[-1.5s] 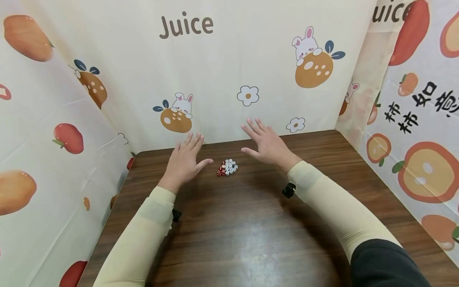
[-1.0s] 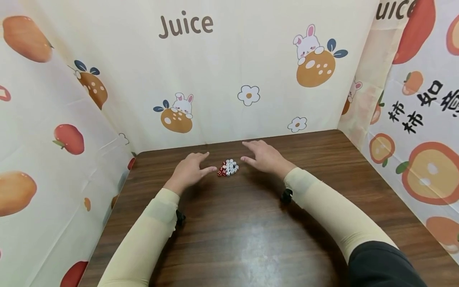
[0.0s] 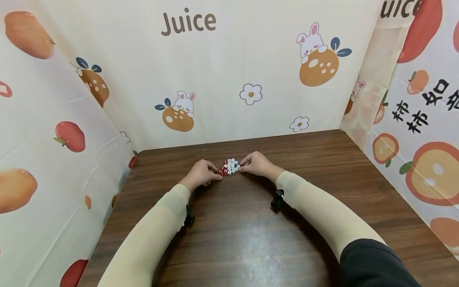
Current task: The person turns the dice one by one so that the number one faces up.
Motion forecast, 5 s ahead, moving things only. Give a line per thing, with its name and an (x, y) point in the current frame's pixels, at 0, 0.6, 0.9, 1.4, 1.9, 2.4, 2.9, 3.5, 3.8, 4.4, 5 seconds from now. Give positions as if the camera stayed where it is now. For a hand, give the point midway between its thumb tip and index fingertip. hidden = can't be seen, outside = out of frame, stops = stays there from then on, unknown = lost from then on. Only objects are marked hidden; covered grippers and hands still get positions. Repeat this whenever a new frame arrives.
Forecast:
red die: (220, 173) (221, 172) (220, 172) (220, 172) (221, 172) (221, 173) (217, 176) (210, 179) stops
left hand: (220, 176) (220, 175) (220, 175) (220, 175) (221, 175) (221, 177) (217, 178) (210, 183) stops

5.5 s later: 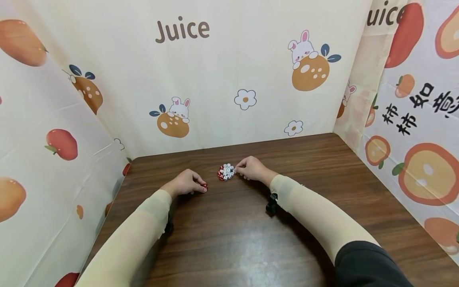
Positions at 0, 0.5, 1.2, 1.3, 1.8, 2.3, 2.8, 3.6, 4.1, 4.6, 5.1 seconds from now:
white die: (235, 171) (234, 171) (235, 172) (235, 172) (236, 173) (237, 173) (237, 173) (216, 185) (214, 186) stops
right hand: (235, 171) (236, 174) (235, 173) (235, 173) (237, 175) (237, 175) (237, 177) (215, 189) (213, 190) stops

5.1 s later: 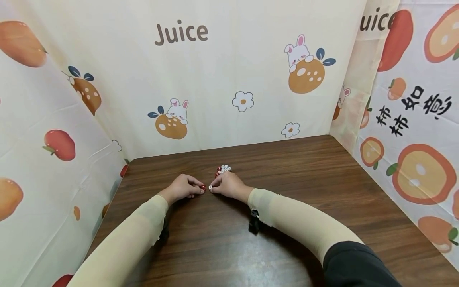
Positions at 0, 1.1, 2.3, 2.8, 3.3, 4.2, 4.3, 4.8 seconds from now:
right hand: (209, 191) (209, 191) (233, 175) (231, 178) stops

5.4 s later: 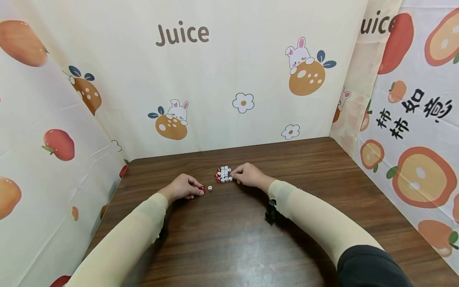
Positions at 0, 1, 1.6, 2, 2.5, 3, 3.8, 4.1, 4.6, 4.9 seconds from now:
white die: (230, 179) (231, 179) (231, 180) (231, 179) (231, 180) (225, 184) (217, 186) stops
right hand: (231, 177) (230, 180) (234, 179) (231, 182) (231, 184) (225, 189) (217, 192) stops

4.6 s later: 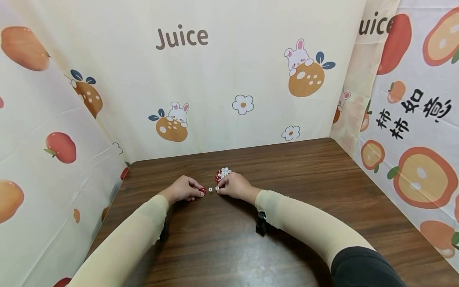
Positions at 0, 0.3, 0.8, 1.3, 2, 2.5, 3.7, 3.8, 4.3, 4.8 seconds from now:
right hand: (217, 193) (217, 192) (217, 191) (232, 177) (229, 182) (228, 183) (228, 184) (228, 184) (227, 186) (224, 189)

